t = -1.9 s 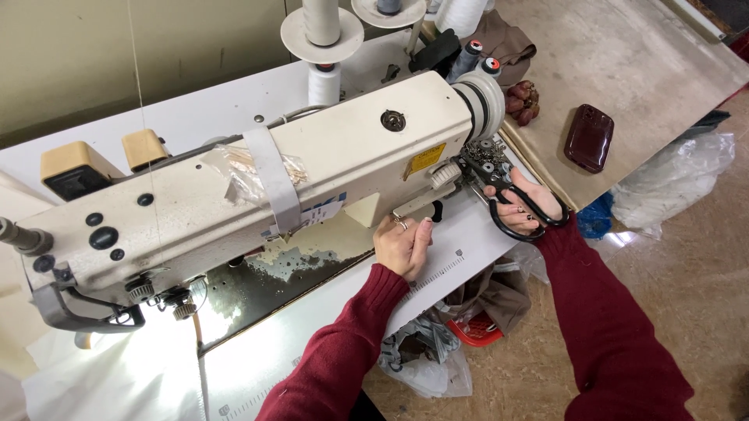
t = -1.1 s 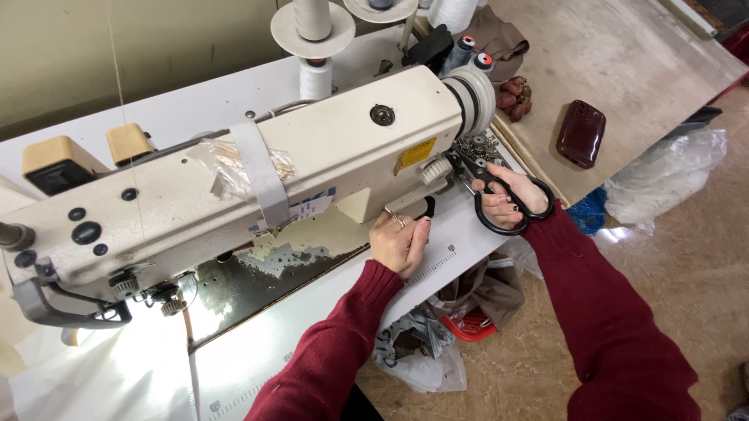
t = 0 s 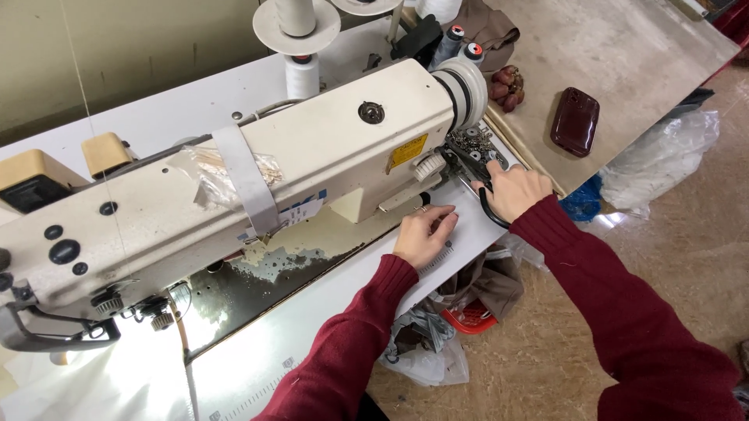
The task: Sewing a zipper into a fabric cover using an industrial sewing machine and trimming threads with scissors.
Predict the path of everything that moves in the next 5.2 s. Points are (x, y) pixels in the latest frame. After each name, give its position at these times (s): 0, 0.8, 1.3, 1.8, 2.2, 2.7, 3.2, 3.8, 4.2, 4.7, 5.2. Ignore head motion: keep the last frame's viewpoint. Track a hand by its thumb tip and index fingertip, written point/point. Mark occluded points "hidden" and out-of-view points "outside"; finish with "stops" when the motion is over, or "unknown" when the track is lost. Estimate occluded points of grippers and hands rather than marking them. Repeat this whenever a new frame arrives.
black scissors: (482, 184) (497, 171) (496, 158) (501, 205) (449, 228) (442, 231) (444, 233) (451, 230) stops
left hand: (453, 215)/(453, 208) (450, 216)/(451, 216) (448, 217)/(450, 219) (442, 213)/(438, 226) (452, 223)/(439, 207) (445, 216)/(438, 217) (449, 219)/(442, 221) (462, 219)/(460, 219) (460, 213)/(459, 212) stops
right hand: (481, 186)/(497, 177) (502, 162)/(503, 162) (496, 161)/(507, 154) (499, 204)/(513, 196) (464, 209)/(455, 204) (446, 150)/(444, 142) (486, 305)/(481, 294) (501, 183)/(507, 180) (469, 165)/(475, 158) (481, 166)/(495, 162) (497, 168)/(497, 160)

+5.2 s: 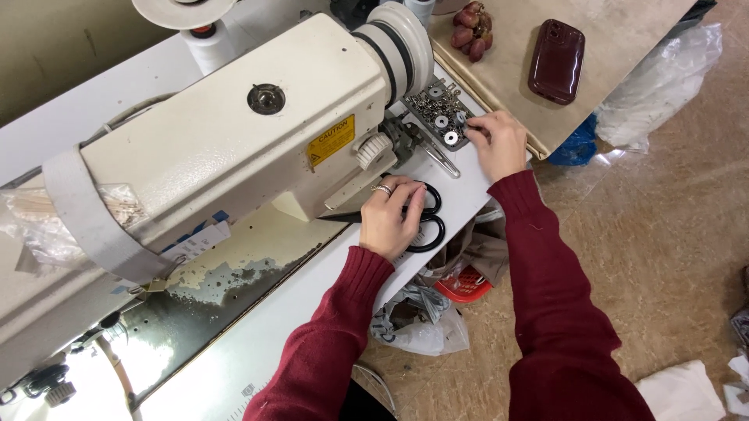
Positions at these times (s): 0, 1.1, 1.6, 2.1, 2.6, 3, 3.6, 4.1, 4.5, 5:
black scissors: (419, 215) (419, 216) (402, 207) stops
left hand: (421, 188)/(421, 189) (421, 188)/(421, 189) (439, 350)/(442, 345) outside outside outside outside outside outside (378, 286)/(375, 271)
right hand: (470, 131)/(469, 122) (452, 145)/(455, 133) (495, 130)/(483, 118) (483, 134)/(468, 126) outside outside outside outside outside (421, 248)/(430, 249)

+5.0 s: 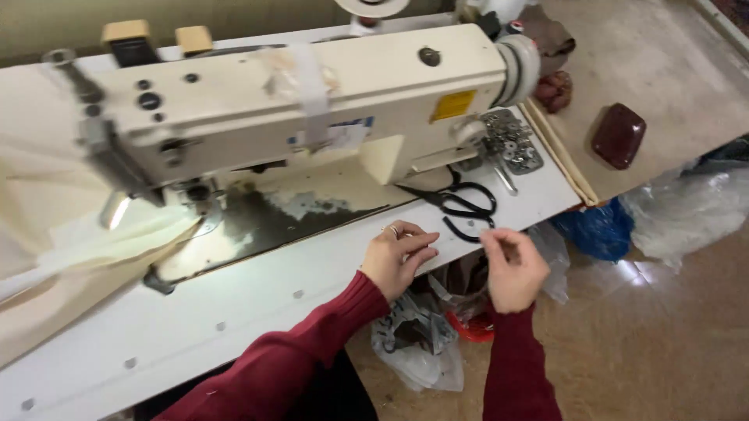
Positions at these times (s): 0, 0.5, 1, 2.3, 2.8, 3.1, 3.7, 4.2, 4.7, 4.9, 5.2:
small metal bobbin: hidden hidden hidden hidden hidden hidden (433, 279) (458, 304) (456, 281) (478, 262) (504, 256)
left hand: (433, 247)/(435, 233) (478, 219)/(475, 207) (486, 216)/(483, 207) (484, 210)/(491, 202) (461, 271)/(458, 271) (396, 278)/(391, 278) (438, 290)/(441, 268) (454, 316)/(460, 291) (454, 286)/(456, 274) (476, 270)/(481, 259) (497, 266)/(506, 258)
right hand: (478, 229)/(487, 231) (493, 126)/(492, 129) (456, 117)/(470, 100) (513, 76)/(505, 84) unknown

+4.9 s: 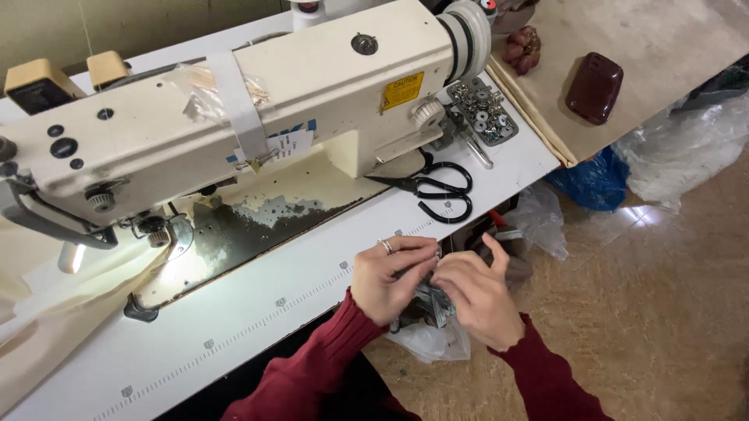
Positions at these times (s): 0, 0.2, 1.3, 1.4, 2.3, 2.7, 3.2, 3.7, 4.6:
small metal bobbin: (438, 253) (464, 241) (487, 173) hidden hidden hidden hidden hidden hidden
left hand: (437, 260)/(440, 249) (459, 252)/(467, 243) (479, 178)/(489, 176) (479, 169)/(489, 167) (486, 112)/(486, 116) (485, 110)/(484, 116) outside outside outside/(232, 406)
right hand: (436, 273)/(438, 284) (463, 251)/(460, 259) (492, 176)/(486, 182) (489, 171)/(482, 178) (498, 114)/(491, 109) (490, 106)/(484, 102) (494, 105)/(483, 86) (476, 92)/(477, 82) (455, 102)/(457, 92)

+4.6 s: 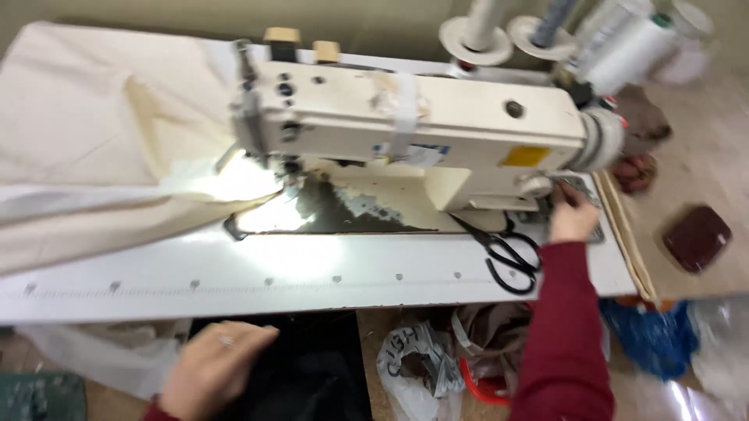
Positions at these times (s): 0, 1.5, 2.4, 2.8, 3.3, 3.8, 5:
cream fabric cover: (105, 134) outside outside outside (7, 238) outside (76, 140)
white fabric strip: (152, 187) (47, 199) (120, 300) (89, 286) (207, 293) (197, 275) (223, 245)
left hand: (244, 342)/(273, 332) outside outside/(127, 410) (55, 353)/(71, 348) (219, 416)/(215, 417) (220, 411)/(221, 402) (277, 138)/(281, 142)
right hand: (555, 187)/(561, 180) (56, 306)/(55, 285) (235, 347)/(234, 339) (208, 364)/(209, 354) (275, 382)/(268, 376) (247, 382)/(253, 383) (255, 342)/(257, 337)

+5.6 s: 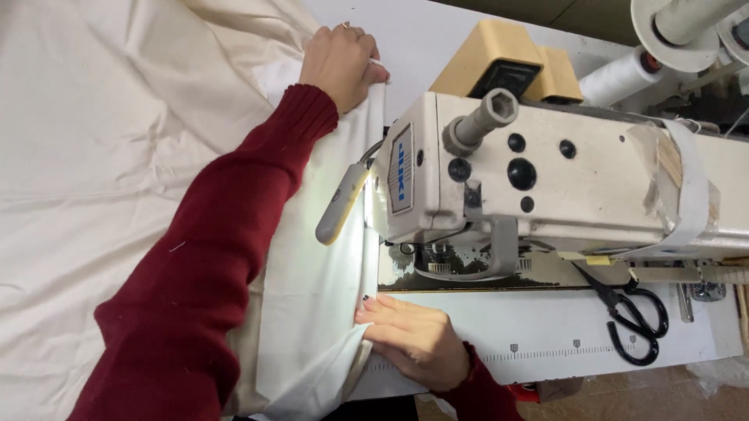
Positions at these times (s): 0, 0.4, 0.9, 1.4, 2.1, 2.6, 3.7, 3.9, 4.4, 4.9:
cream fabric cover: (117, 175) (126, 143) (78, 201) (77, 336) (30, 373) (34, 359) (70, 250) (70, 239) (97, 205) (114, 147)
white fabric strip: (316, 263) (328, 227) (293, 200) (284, 280) (294, 339) (296, 376) (317, 305) (322, 293) (322, 269) (326, 237)
left hand: (386, 73)/(369, 62) (387, 16)/(369, 10) outside (177, 131)/(146, 155) outside outside (360, 184)/(358, 178) (347, 159)/(360, 146) (383, 90)/(366, 85) (379, 25)/(362, 22)
right hand: (371, 340)/(361, 333) (374, 281)/(362, 275) (336, 317)/(321, 334) outside outside outside outside outside outside/(353, 417) (379, 331)/(365, 328)

